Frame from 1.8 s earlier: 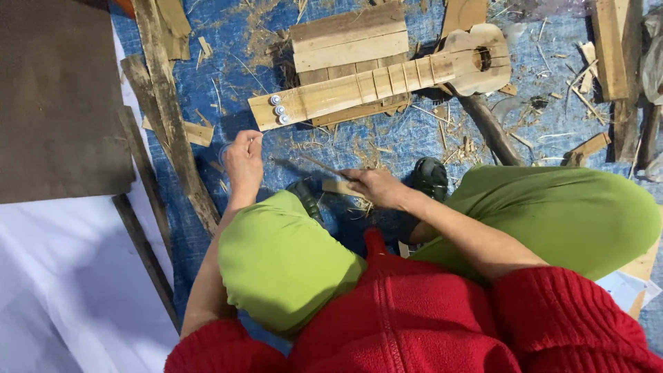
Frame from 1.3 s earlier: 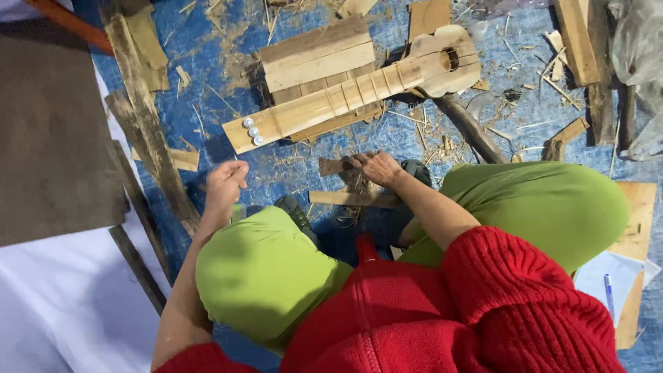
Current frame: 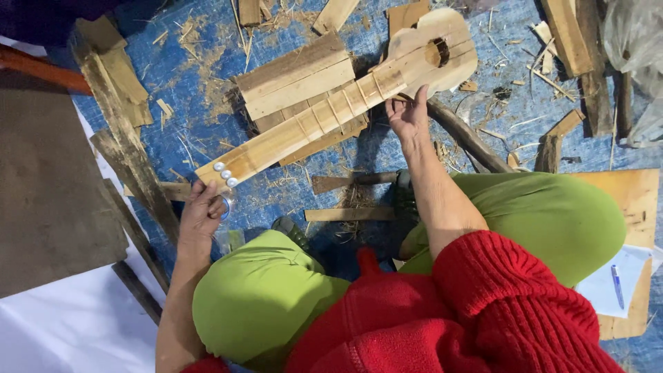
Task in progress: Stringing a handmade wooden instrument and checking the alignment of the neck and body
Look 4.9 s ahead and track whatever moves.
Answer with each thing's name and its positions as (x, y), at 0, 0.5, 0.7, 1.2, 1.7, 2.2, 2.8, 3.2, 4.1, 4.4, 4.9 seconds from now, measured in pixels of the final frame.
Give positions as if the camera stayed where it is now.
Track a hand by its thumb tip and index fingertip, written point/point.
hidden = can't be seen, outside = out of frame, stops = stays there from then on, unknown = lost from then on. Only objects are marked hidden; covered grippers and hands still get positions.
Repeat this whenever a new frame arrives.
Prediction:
handmade wooden guitar: (347, 104) (322, 91) (295, 108) (251, 128) (269, 124) (275, 113) (256, 119) (253, 119) (231, 129) stops
left hand: (216, 184)/(209, 184) (98, 208)/(88, 197) (11, 244)/(6, 239) outside outside outside (12, 244)/outside (11, 228)/(13, 243) (17, 229)/(37, 254) (25, 224)/(40, 248) (13, 228)/(32, 250)
right hand: (425, 82)/(407, 90) (443, 79)/(435, 78) (459, 90)/(449, 92) (460, 87)/(449, 85) (449, 88)/(437, 86) (441, 89)/(429, 90) (429, 105)/(416, 104) (414, 108)/(408, 109) (360, 139)/(359, 141) (361, 143)/(361, 144) (363, 137)/(361, 138)

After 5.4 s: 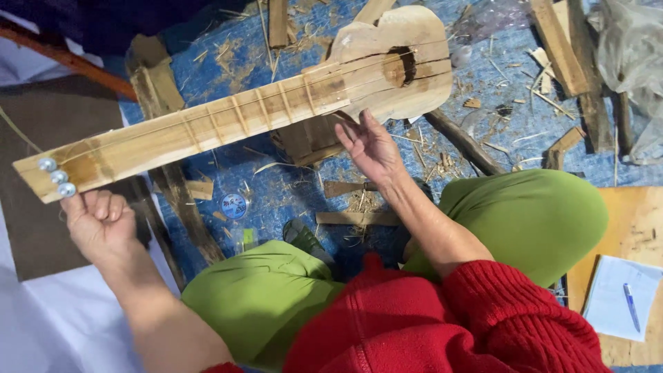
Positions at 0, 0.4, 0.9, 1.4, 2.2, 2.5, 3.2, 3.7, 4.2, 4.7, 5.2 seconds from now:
handmade wooden guitar: (254, 112) (229, 129) (197, 144) (197, 146) (157, 166) (152, 170) (163, 165) (184, 151) (164, 162) (157, 164) (129, 189)
thin yellowish string: hidden hidden hidden hidden hidden (89, 245) (79, 246) (85, 230) (70, 234) outside outside
left hand: (71, 186)/(70, 203) (58, 197)/(62, 208) (35, 211)/(24, 203) (39, 213)/(44, 218) (20, 218)/(30, 220) (19, 221)/(25, 220) (33, 216)/(25, 202) (51, 197)/(40, 189) (19, 214)/outside (20, 221)/(2, 201) (11, 222)/outside
right hand: (365, 114)/(363, 115) (352, 120)/(349, 123) (328, 131)/(318, 133) (323, 133)/(313, 136) (182, 230)/(173, 228) (96, 251)/(80, 231) (64, 249)/(46, 252) (82, 237)/(65, 244) (65, 236)/(55, 245) outside outside

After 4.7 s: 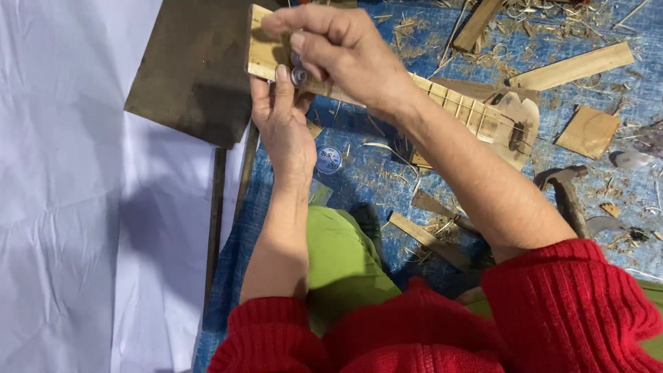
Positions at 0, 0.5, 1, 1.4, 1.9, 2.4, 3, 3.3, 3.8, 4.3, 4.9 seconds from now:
handmade wooden guitar: (406, 93) (377, 100) (382, 106) (387, 106) (388, 108) (399, 98) (391, 94) (396, 93) (409, 100) (402, 102) (404, 104)
thin yellowish string: (290, 47) (294, 39) (315, 49) (307, 41) (329, 51) (331, 79) (356, 71) (360, 73) (400, 122) (387, 112) (380, 115)
left hand: (280, 71)/(268, 45) (286, 68)/(273, 46) (284, 73)/(269, 52) (285, 71)/(274, 51) (286, 73)/(272, 54) (288, 71)/(273, 51) (290, 73)/(279, 56) (290, 73)/(281, 55) (290, 71)/(270, 48) (277, 74)/(261, 54) (295, 82)/(265, 62)
right hand: (291, 38)/(267, 24) (299, 36)/(268, 21) (320, 44)/(290, 19) (307, 40)/(277, 20) (332, 50)/(304, 20) (337, 85)/(306, 60) (393, 96)/(389, 82) (404, 101)/(402, 85) (418, 134)/(410, 137) (484, 143)/(479, 145) (499, 135)/(501, 141)

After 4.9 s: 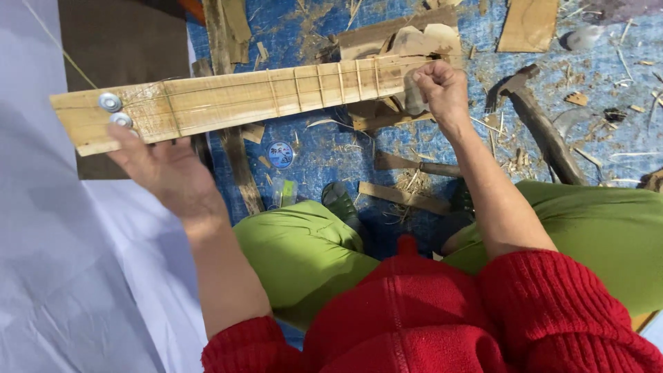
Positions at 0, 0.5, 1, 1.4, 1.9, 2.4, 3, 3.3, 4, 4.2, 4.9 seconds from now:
handmade wooden guitar: (271, 93) (268, 94) (260, 94) (261, 96) (263, 95) (265, 96) (254, 100) (251, 101) stops
thin yellowish string: (285, 100) (285, 91) (286, 89) (286, 90) (283, 91) (281, 92) (284, 90) (285, 88) (286, 88) (292, 87) (294, 88)
left hand: (115, 131)/(96, 115) (145, 106)/(99, 121) (143, 114)/(96, 109) (144, 116)/(105, 110) (153, 120)/(108, 117) (140, 117)/(107, 122) (136, 118)/(109, 119) (133, 120)/(95, 115) (143, 123)/(83, 120) (145, 121)/(88, 123) (149, 122)/(94, 128)
right hand: (414, 74)/(416, 79) (435, 66)/(435, 62) (435, 67)/(438, 71) (423, 78)/(424, 84) (420, 73)/(419, 78) (419, 70)/(418, 76) (424, 69)/(424, 70) (427, 65)/(427, 71) (433, 62)/(435, 65) (436, 65)/(440, 67) (436, 69)/(442, 76)

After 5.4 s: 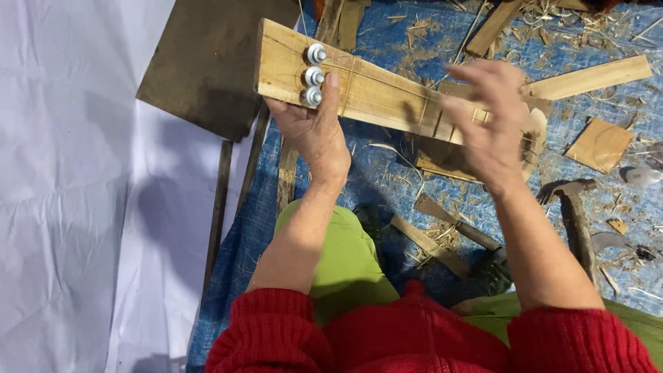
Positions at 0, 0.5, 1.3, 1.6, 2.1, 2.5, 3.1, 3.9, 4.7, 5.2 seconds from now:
handmade wooden guitar: (414, 106) (404, 110) (391, 106) (387, 107) (386, 108) (385, 110) (386, 107) (385, 112) (399, 104) (392, 107)
thin yellowish string: (378, 81) (335, 65) (353, 73) (354, 72) (346, 68) (343, 69) (343, 70) (328, 66) (378, 67) (339, 57)
left hand: (331, 82)/(275, 64) (335, 83)/(283, 64) (339, 86)/(282, 65) (341, 89)/(281, 68) (335, 95)/(282, 70) (336, 94)/(288, 69) (335, 93)/(289, 71) (344, 94)/(295, 72) (349, 101)/(285, 71) (333, 105)/(292, 76)
right hand: (447, 97)/(446, 71) (332, 57)/(337, 53) (381, 65)/(385, 74) (381, 74)/(385, 81) (362, 59)/(364, 64) (357, 64)/(356, 48) (351, 67)/(374, 62) (336, 55)/(333, 54) (411, 58)/(408, 61) (346, 25)/(366, 41)

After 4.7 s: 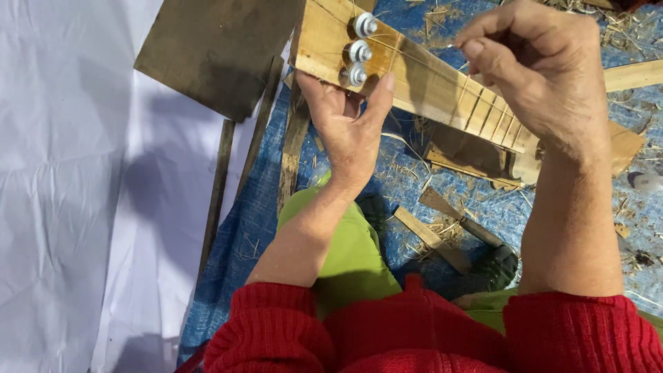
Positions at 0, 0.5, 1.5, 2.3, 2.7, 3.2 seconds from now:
handmade wooden guitar: (440, 91) (437, 93) (448, 98) (453, 97) (441, 95) (438, 101)
thin yellowish string: (425, 48) (383, 33) (390, 66) (411, 86) (398, 77) (396, 66)
left hand: (385, 84)/(317, 46) (373, 87)/(326, 51) (329, 69)/(318, 51) (361, 58)/(319, 41) (356, 58)/(306, 39) (357, 62)/(309, 43)
right hand: (465, 39)/(460, 42) outside/(418, 16) (427, 72)/(432, 77) (463, 105)/(466, 113) (443, 95)/(457, 95) (429, 69)/(435, 72)

